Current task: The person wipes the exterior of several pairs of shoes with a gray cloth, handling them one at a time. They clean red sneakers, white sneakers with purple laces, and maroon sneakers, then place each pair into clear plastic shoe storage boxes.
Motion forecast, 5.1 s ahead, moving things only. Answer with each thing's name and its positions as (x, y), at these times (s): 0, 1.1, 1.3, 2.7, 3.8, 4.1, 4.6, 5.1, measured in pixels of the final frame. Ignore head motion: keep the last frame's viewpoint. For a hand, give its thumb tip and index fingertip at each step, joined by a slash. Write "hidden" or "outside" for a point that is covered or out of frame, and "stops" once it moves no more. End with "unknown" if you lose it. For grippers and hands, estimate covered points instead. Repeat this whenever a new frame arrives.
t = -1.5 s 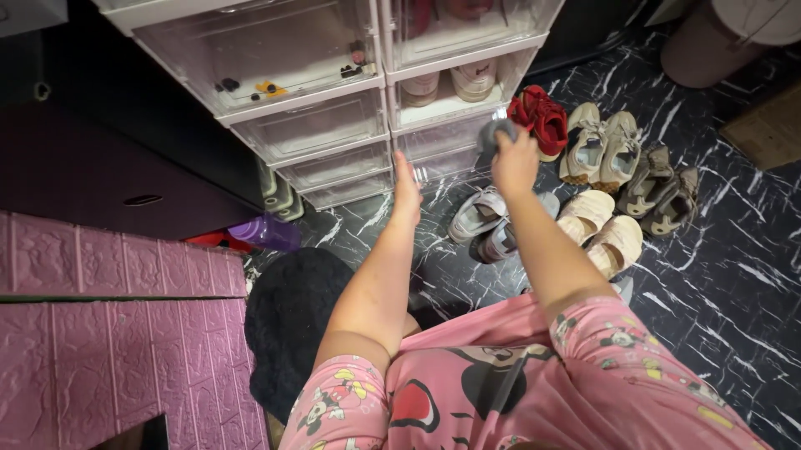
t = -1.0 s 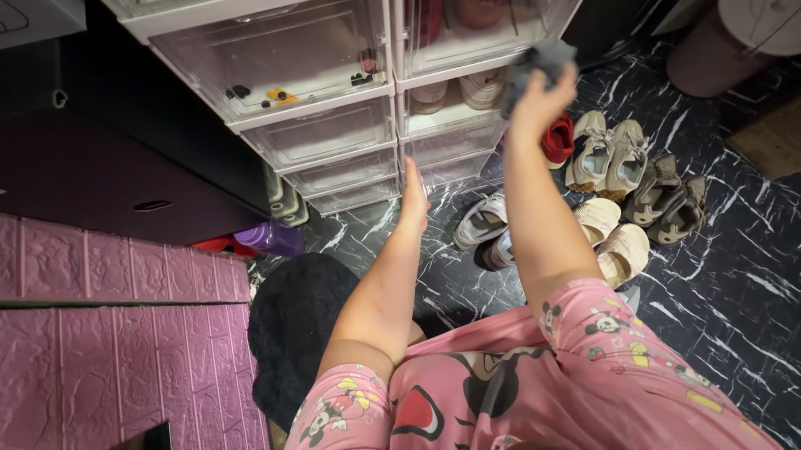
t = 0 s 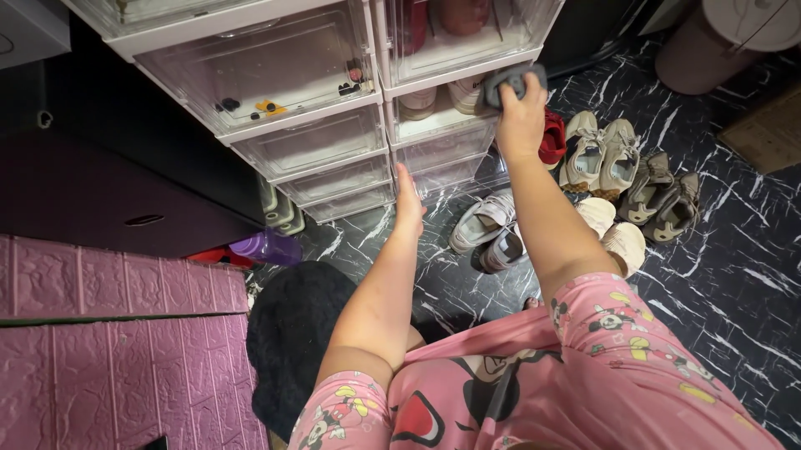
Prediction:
gray cloth: (508, 82) (496, 126) (433, 174) (473, 220) (546, 225) (566, 226) (716, 382) (590, 410)
maroon and white sneaker with red laces: hidden hidden hidden (726, 396) (726, 396) (726, 396) (726, 396) (690, 399)
clear plastic shoe box door: (454, 164) (453, 160) (461, 156) (455, 91) stops
left hand: (398, 166)/(403, 169) (397, 163)/(402, 164) (398, 160)/(410, 164) (432, 162)/(423, 150) (460, 173)/(451, 159) (481, 186)/(474, 171) (506, 243)/(505, 229) (508, 257)/(508, 242)
right hand: (507, 111)/(502, 89) (487, 146)/(482, 130) (437, 196)/(422, 185) (472, 225)/(467, 207) (509, 269)/(504, 260) (572, 227)/(559, 221) (727, 380)/(728, 364) (596, 424)/(588, 406)

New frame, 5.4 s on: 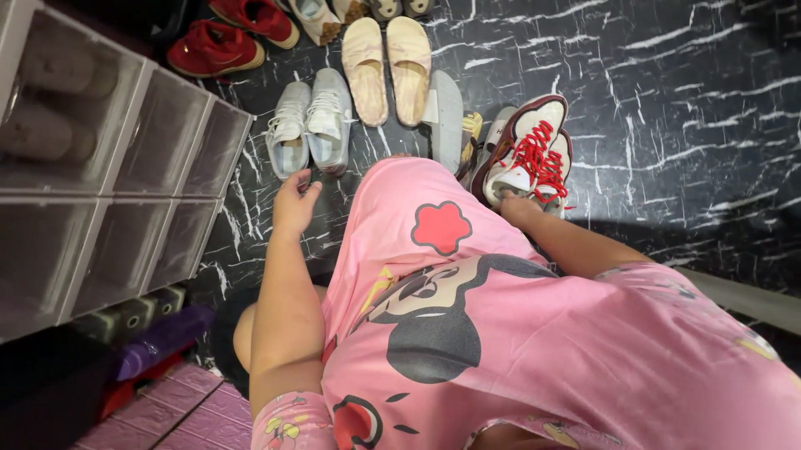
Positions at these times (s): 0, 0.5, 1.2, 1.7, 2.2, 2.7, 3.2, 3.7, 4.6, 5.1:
gray cloth: (495, 182) (494, 147) (274, 254) (239, 121) (170, 218) (115, 134) (142, 84) (177, 125) (202, 128) (226, 185)
maroon and white sneaker with red laces: (521, 148) (507, 125) (65, 278) (156, 215) (142, 196) (189, 213) (194, 217) (156, 224) (199, 213) (231, 198)
left hand: (318, 184)/(307, 171) (314, 176)/(302, 164) (127, 233)/(149, 174) (215, 200)/(207, 176) (231, 195)/(213, 171) (262, 211)/(231, 175) (263, 217)/(234, 177) (243, 225)/(207, 186) (265, 208)/(239, 183) (278, 198)/(253, 174)
right hand: (495, 216)/(489, 210) (505, 136)/(498, 127) (261, 230)/(252, 242) (263, 103)/(233, 103) (212, 221)/(168, 233) (147, 135)/(112, 121) (156, 92)/(101, 41) (201, 112)/(152, 94) (218, 145)/(175, 118) (255, 209)/(228, 209)

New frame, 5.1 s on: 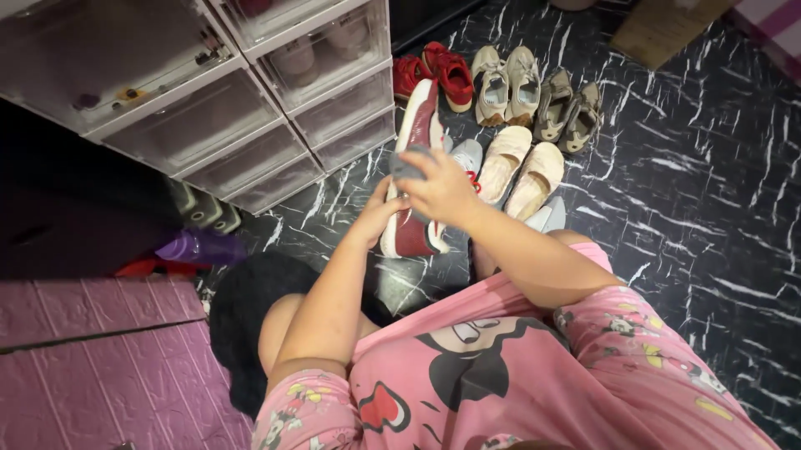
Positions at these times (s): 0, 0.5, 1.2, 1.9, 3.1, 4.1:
gray cloth: (411, 165) (480, 93) (466, 130) (437, 127) (418, 148) (374, 188)
maroon and white sneaker with red laces: (417, 175) (435, 180) (429, 171) (393, 145) (397, 164) (369, 139)
left hand: (407, 201)/(397, 173) (411, 211)/(413, 184) (398, 210)/(408, 177) (357, 188)/(378, 164) (370, 192)/(394, 192) (358, 165)/(385, 164)
right hand: (409, 194)/(398, 179) (473, 93)/(474, 79) (464, 91)/(450, 89) (430, 120)/(414, 115) (443, 164)/(416, 138) (385, 229)/(361, 199)

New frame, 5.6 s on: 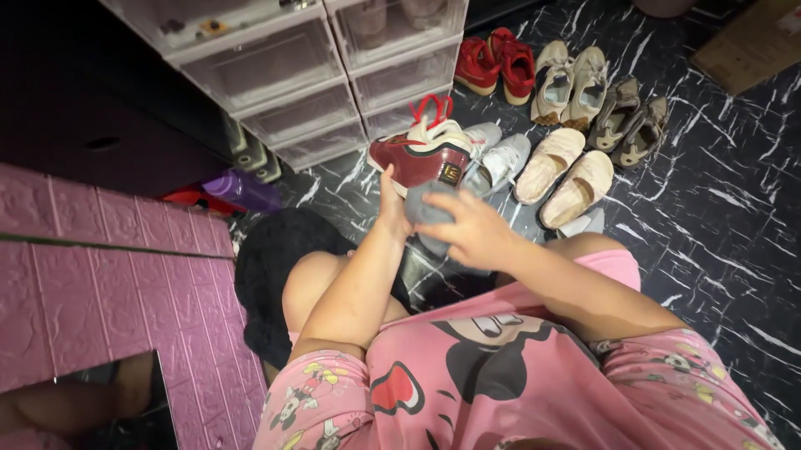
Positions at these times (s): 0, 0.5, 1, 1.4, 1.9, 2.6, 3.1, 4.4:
gray cloth: (429, 210) (466, 143) (446, 171) (464, 141) (457, 149) (488, 147) (488, 134) (468, 144)
maroon and white sneaker with red laces: (422, 153) (421, 159) (425, 184) (414, 186) (419, 178) (444, 185) (439, 147) (424, 178)
left hand: (390, 164)/(428, 162) (399, 161)/(420, 165) (449, 203)/(431, 153) (426, 165)/(412, 163) (403, 155)/(405, 157) (449, 192)/(441, 181) (458, 217)/(454, 183) (417, 169)/(429, 171)
right hand: (454, 243)/(418, 226) (463, 159)/(457, 134) (446, 181)/(436, 158) (462, 149)/(475, 113) (455, 164)/(458, 136) (476, 149)/(465, 149) (478, 144)/(472, 141) (466, 150)/(487, 114)

